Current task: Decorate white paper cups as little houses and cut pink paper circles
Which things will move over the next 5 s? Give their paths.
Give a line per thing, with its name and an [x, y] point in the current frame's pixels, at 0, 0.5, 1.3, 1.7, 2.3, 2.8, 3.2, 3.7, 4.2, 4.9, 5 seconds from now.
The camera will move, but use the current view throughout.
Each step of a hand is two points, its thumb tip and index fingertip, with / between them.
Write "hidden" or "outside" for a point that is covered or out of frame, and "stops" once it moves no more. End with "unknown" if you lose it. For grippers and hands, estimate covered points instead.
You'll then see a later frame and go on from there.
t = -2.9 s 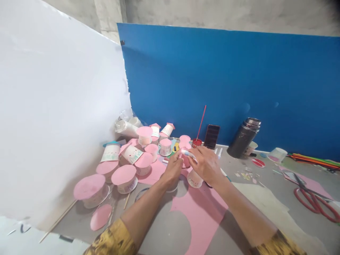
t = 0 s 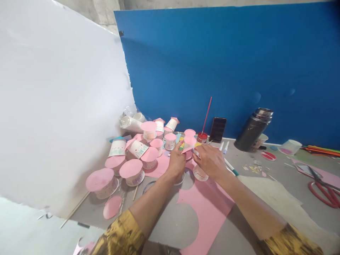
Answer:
left hand: [189, 156]/[185, 140] [188, 154]/[181, 139] [187, 146]/[184, 146] [191, 146]/[190, 141] [185, 144]/[183, 140] [185, 140]/[190, 143] [189, 144]/[192, 140] [186, 141]/[193, 142] [183, 139]/[191, 140] [181, 140]/[191, 142] [182, 141]/[193, 142]
right hand: [196, 152]/[197, 155] [195, 154]/[196, 155] [194, 155]/[192, 155] [194, 157]/[195, 159] [195, 153]/[196, 154] [192, 154]/[192, 155] [196, 158]/[198, 162] [192, 154]/[190, 154] [194, 158]/[194, 162] [193, 154]/[194, 158] [193, 151]/[191, 153]

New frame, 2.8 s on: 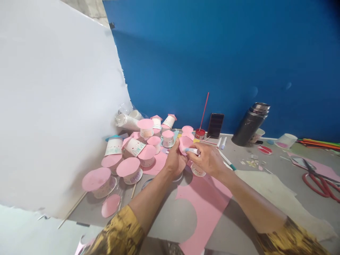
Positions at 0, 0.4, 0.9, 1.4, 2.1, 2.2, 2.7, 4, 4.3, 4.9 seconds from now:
pink paper cone roof: [185, 145] [189, 145] [187, 147] [186, 147] [185, 146] [184, 147] [186, 148] [172, 170] [175, 166] [179, 158]
decorated white paper cup: [198, 169] [198, 169] [198, 169] [198, 169] [198, 169] [198, 169] [198, 169] [198, 169] [198, 169] [205, 162]
white glue tube with blue tip: [192, 151] [192, 152] [191, 150] [192, 154] [191, 150] [191, 147] [191, 150] [211, 132] [220, 147] [211, 157]
left hand: [182, 137]/[187, 139] [186, 141]/[189, 137] [183, 138]/[190, 139] [180, 136]/[188, 136] [178, 137]/[189, 138] [179, 138]/[190, 139] [178, 137]/[192, 137] [182, 139]/[184, 141] [194, 160]/[193, 147] [201, 170]/[206, 162]
right hand: [190, 151]/[189, 152] [194, 154]/[195, 158] [190, 150]/[188, 151] [192, 155]/[192, 158] [190, 150]/[191, 155] [190, 148]/[189, 150] [189, 151]/[188, 155] [208, 133]/[209, 133] [216, 145]/[217, 147] [209, 158]/[206, 156]

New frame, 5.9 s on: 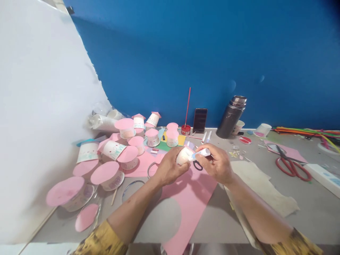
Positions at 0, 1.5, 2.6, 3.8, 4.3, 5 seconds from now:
decorated white paper cup: [184, 157] [185, 160] [191, 159] [194, 171] [194, 161] [186, 160]
white glue tube with blue tip: [201, 154] [205, 151] [207, 148] [203, 154] [205, 148] [202, 155]
left hand: [187, 163]/[190, 154] [190, 165]/[190, 161] [193, 168]/[191, 155] [188, 178]/[193, 171] [194, 168]/[192, 155] [191, 166]/[188, 162]
right hand: [198, 154]/[197, 154] [204, 151]/[203, 153] [205, 142]/[207, 149] [202, 154]/[202, 157] [204, 143]/[208, 149] [199, 155]/[198, 156]

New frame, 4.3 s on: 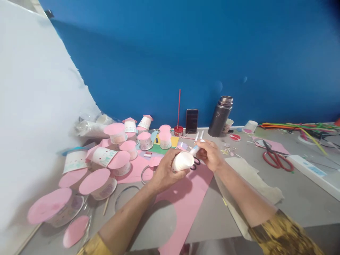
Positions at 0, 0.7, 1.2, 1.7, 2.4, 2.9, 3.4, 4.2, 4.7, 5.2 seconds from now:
pink paper cone roof: [154, 161] [154, 161] [154, 161] [154, 161] [154, 161] [154, 161] [148, 162] [182, 164] [189, 174] [170, 176]
decorated white paper cup: [183, 161] [179, 161] [183, 168] [178, 155] [157, 143] [125, 145] [127, 175] [175, 172] [180, 176] [176, 179]
white glue tube with blue tip: [197, 148] [193, 155] [195, 153] [199, 140] [196, 150] hidden hidden hidden hidden hidden
left hand: [186, 169]/[185, 155] [184, 166]/[181, 163] [182, 173]/[181, 169] [185, 163]/[182, 150] [155, 139]/[154, 138] [123, 141]/[125, 138] [131, 172]/[134, 167] [183, 175]/[175, 154] [186, 190]/[181, 164] [186, 187]/[168, 155]
right hand: [195, 143]/[199, 149] [191, 156]/[190, 156] [192, 155]/[191, 156] [197, 141]/[198, 141] [198, 152]/[196, 150] [180, 156]/[182, 159] [160, 160]/[163, 162] [193, 159]/[192, 163] [201, 144]/[182, 147] [187, 165]/[175, 156]

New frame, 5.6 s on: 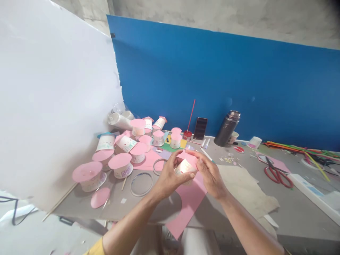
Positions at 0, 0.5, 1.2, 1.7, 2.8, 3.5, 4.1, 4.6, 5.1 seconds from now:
pink paper cone roof: [188, 158] [185, 149] [200, 143] [192, 150] [197, 153] [210, 153] [217, 170] [216, 178] [218, 185]
decorated white paper cup: [185, 169] [185, 163] [195, 157] [190, 165] [190, 167] [199, 169] [197, 175] [199, 183] [198, 190]
left hand: [194, 173]/[183, 151] [181, 158]/[185, 152] [181, 152]/[189, 151] [181, 134]/[195, 142] [186, 143]/[197, 146] [195, 182]/[194, 182] [199, 186]/[196, 194] [197, 191]/[196, 197] [198, 194]/[196, 201]
right hand: [197, 159]/[188, 151] [200, 166]/[199, 156] [205, 162]/[202, 168] [197, 168]/[197, 182] [197, 170]/[199, 186] [209, 170]/[204, 166] [231, 165]/[223, 154] [217, 173]/[207, 157] [230, 168]/[210, 157]

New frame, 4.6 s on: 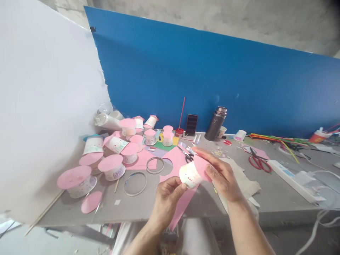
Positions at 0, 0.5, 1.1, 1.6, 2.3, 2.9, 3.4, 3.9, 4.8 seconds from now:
pink paper cone roof: [202, 168] [205, 177] [208, 187] [199, 178] [199, 175] [179, 153] [189, 154] [174, 167] [177, 164]
decorated white paper cup: [190, 176] [190, 182] [193, 186] [191, 190] [191, 184] [183, 168] [194, 168] [182, 185] [183, 180]
left hand: [189, 183]/[188, 190] [190, 186]/[189, 193] [190, 192]/[189, 196] [189, 188]/[191, 192] [190, 186]/[191, 191] [177, 181]/[178, 179] [169, 178]/[173, 183] [173, 174]/[177, 158] [176, 172]/[178, 157]
right hand: [206, 165]/[197, 151] [217, 159]/[199, 151] [200, 166]/[194, 167] [209, 169]/[199, 155] [202, 169]/[189, 158] [202, 171]/[199, 167] [206, 173]/[202, 183] [198, 186]/[198, 200] [199, 182]/[198, 195]

